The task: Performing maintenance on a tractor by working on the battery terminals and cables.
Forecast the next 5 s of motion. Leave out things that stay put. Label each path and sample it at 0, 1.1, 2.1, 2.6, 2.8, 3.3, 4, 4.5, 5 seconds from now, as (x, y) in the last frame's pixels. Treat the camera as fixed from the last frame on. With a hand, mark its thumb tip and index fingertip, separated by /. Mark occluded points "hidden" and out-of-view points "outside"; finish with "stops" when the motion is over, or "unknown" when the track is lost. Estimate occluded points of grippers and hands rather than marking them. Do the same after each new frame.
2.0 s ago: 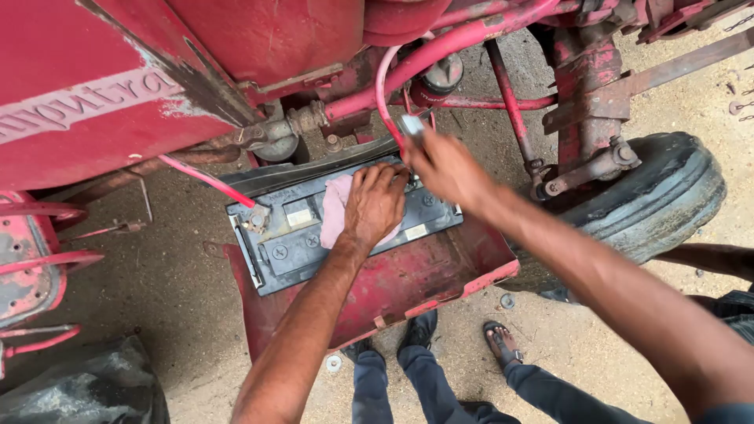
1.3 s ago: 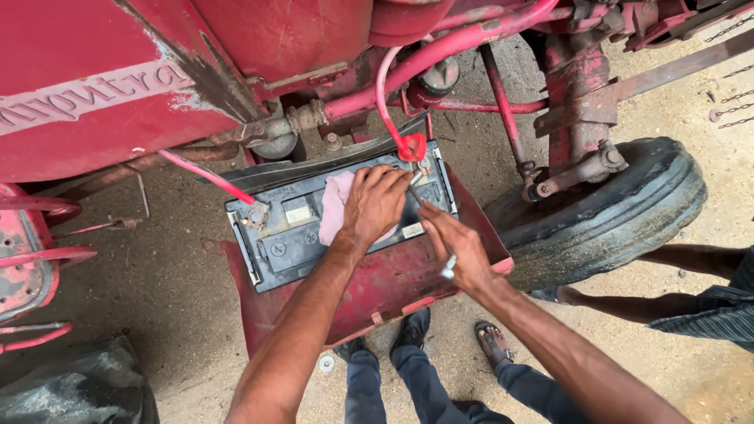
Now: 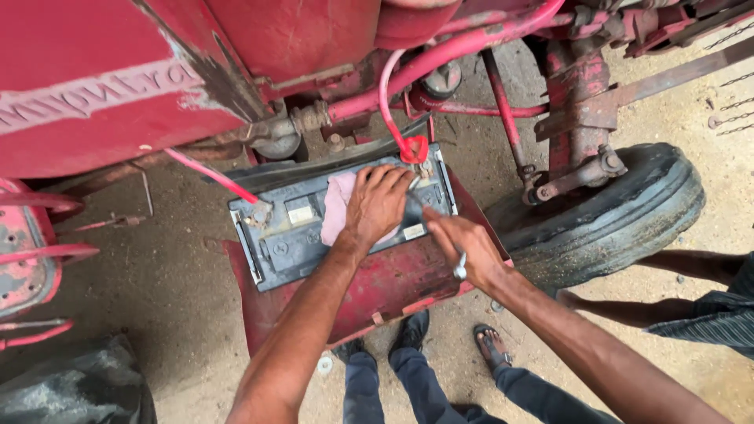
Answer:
silver offset ring spanner: (437, 226) (436, 215) (436, 205) (436, 237) (434, 233) (416, 164) (430, 195) (433, 239) (409, 154)
right hand: (436, 226)/(431, 209) (431, 208)/(432, 206) (432, 206)/(425, 198) (434, 245)/(429, 217) (431, 237)/(423, 211) (411, 166)/(415, 174) (433, 201)/(428, 188) (430, 239)/(421, 213) (416, 164)/(417, 172)

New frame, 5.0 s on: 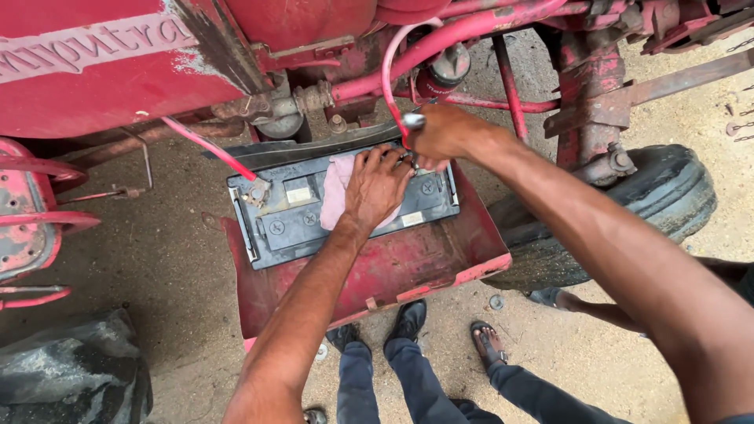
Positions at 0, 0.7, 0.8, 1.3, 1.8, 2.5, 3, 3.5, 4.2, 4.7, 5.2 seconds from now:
silver offset ring spanner: (410, 137) (435, 197) (435, 198) (439, 206) (421, 231) (237, 167) (198, 179) (206, 181) (165, 274) (166, 229) (221, 230)
pink cloth rag: (341, 192) (343, 194) (343, 194) (343, 195) (336, 200) (237, 266) (245, 259) (255, 251) (205, 319) (332, 266) (298, 250)
left hand: (412, 177)/(410, 164) (406, 183)/(412, 161) (406, 182)/(411, 160) (406, 182)/(411, 160) (382, 182)/(391, 161) (259, 217)/(220, 201) (218, 216)/(215, 204) (225, 219)/(226, 206) (156, 261)/(187, 254) (166, 222)/(166, 210) (246, 212)/(247, 206)
right hand: (416, 147)/(418, 156) (431, 193)/(426, 182) (432, 195)/(427, 181) (437, 202)/(434, 181) (419, 236)/(410, 213) (218, 165)/(227, 173) (181, 186)/(202, 192) (201, 194)/(224, 198) (179, 302)/(188, 285) (307, 234)/(300, 228) (289, 209)/(288, 196)

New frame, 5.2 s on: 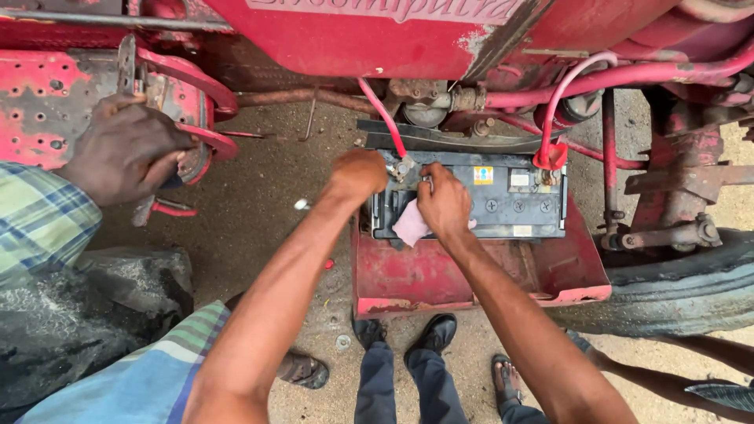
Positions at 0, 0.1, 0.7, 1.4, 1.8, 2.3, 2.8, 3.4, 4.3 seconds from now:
silver offset ring spanner: (344, 186) (350, 184) (358, 196) (377, 172) (365, 186) (335, 185) (356, 173) (346, 186) (336, 195)
pink cloth rag: (415, 223) (413, 224) (416, 228) (414, 227) (416, 225) (464, 152) (467, 142) stops
left hand: (373, 176)/(371, 172) (377, 179)/(375, 175) (367, 184)/(366, 179) (378, 174)/(374, 173) (368, 178)/(364, 177) (344, 133)/(357, 156) (326, 126)/(353, 130) (367, 136)/(372, 142) (374, 155)/(354, 147)
right hand: (426, 183)/(426, 172) (428, 183)/(428, 174) (406, 186)/(422, 153) (413, 182)/(422, 154) (417, 182)/(425, 156) (477, 139)/(499, 127) (360, 196)/(344, 197) (349, 184)/(330, 180) (340, 203)/(327, 193)

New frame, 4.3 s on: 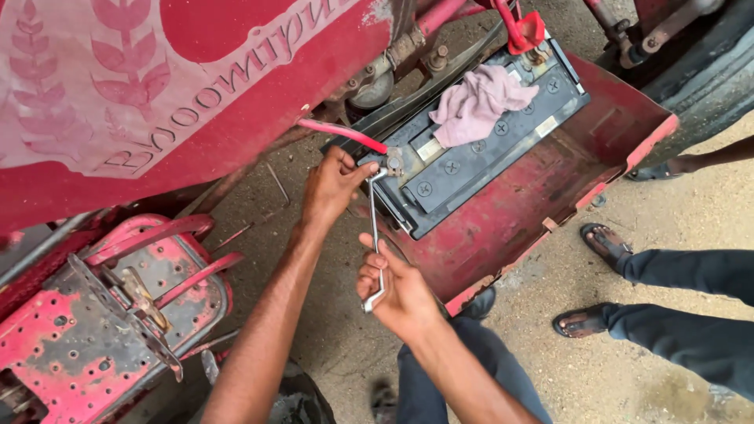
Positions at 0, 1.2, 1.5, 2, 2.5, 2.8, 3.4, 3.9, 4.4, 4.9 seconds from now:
silver offset ring spanner: (375, 236) (335, 172) (336, 171) (361, 235) (353, 240) (354, 248) (376, 205) (389, 232) (365, 209) (369, 258)
left hand: (377, 169)/(352, 173) (334, 160)/(356, 159) (341, 148)/(325, 128) (358, 170)/(350, 149) (351, 172)/(346, 156) (363, 149)/(390, 139) (375, 146)/(403, 160) (371, 148)/(400, 162) (365, 149)/(402, 158) (368, 149)/(400, 152)
right hand: (383, 240)/(364, 240) (350, 170)/(342, 157) (349, 169)/(337, 159) (370, 242)/(353, 236) (361, 250)/(344, 250) (365, 255)/(349, 251) (382, 197)/(369, 187) (398, 221)/(387, 212) (375, 214)/(360, 202) (375, 255)/(359, 249)

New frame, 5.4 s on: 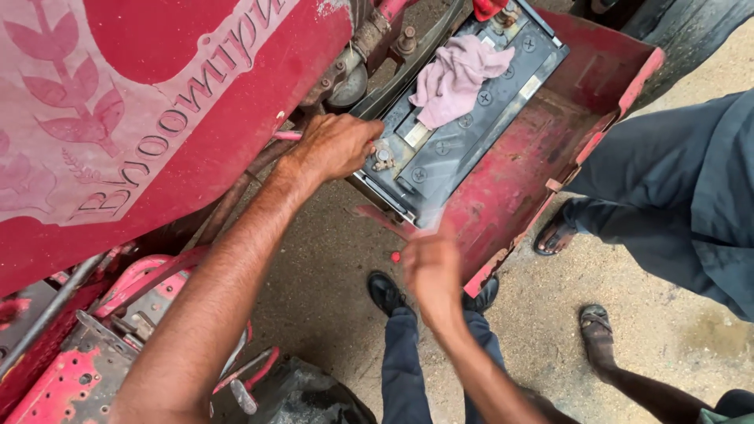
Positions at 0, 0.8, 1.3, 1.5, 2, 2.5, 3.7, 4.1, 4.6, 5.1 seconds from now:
silver offset ring spanner: (432, 241) (427, 217) (420, 217) (418, 218) (413, 224) (418, 224) (399, 151) (406, 154) (397, 200) (431, 192)
left hand: (371, 144)/(371, 139) (354, 160)/(353, 153) (370, 161)/(362, 150) (369, 162)/(361, 154) (369, 162)/(361, 153) (375, 162)/(369, 156) (365, 157)/(365, 160) (366, 159)/(360, 159) stops
right hand: (417, 234)/(409, 217) (420, 240)/(411, 222) (422, 237)/(413, 218) (419, 238)/(412, 215) (415, 239)/(406, 227) (419, 240)/(405, 230) (393, 177)/(389, 157) (407, 181)/(402, 161) (421, 203)/(411, 192) (412, 205)/(399, 208)

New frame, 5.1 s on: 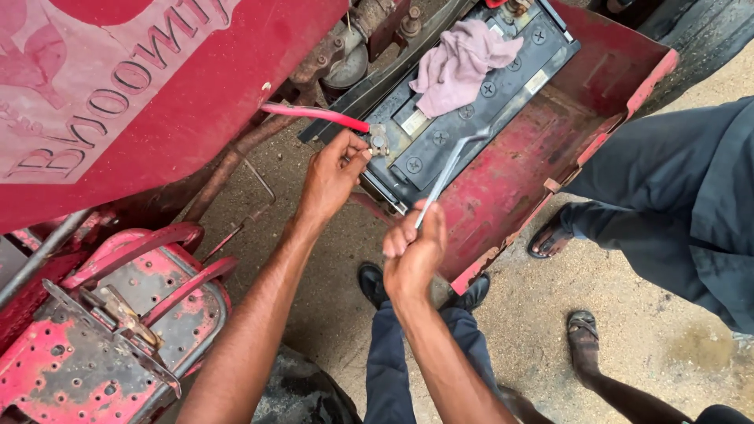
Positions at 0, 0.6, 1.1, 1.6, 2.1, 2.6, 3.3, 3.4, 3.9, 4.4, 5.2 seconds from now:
silver offset ring spanner: (435, 194) (401, 196) (417, 203) (415, 202) (417, 187) (406, 142) (407, 146) (409, 147) (347, 224) (339, 200) (357, 217)
left hand: (367, 155)/(363, 151) (368, 153)/(360, 152) (367, 152)/(358, 152) (366, 152)/(358, 153) (368, 152)/(360, 156) (370, 156)/(363, 145) (372, 160)/(364, 155) (374, 163)/(365, 155) (362, 164)/(357, 173) (356, 161)/(351, 160) (358, 187)/(357, 166)
right hand: (413, 206)/(400, 208) (405, 211)/(390, 215) (406, 217)/(392, 220) (398, 214)/(385, 218) (409, 195)/(393, 202) (394, 172)/(391, 156) (399, 173)/(393, 159) (406, 175)/(394, 167) (361, 219)/(345, 219) (385, 166)/(388, 123) (381, 162)/(382, 121)

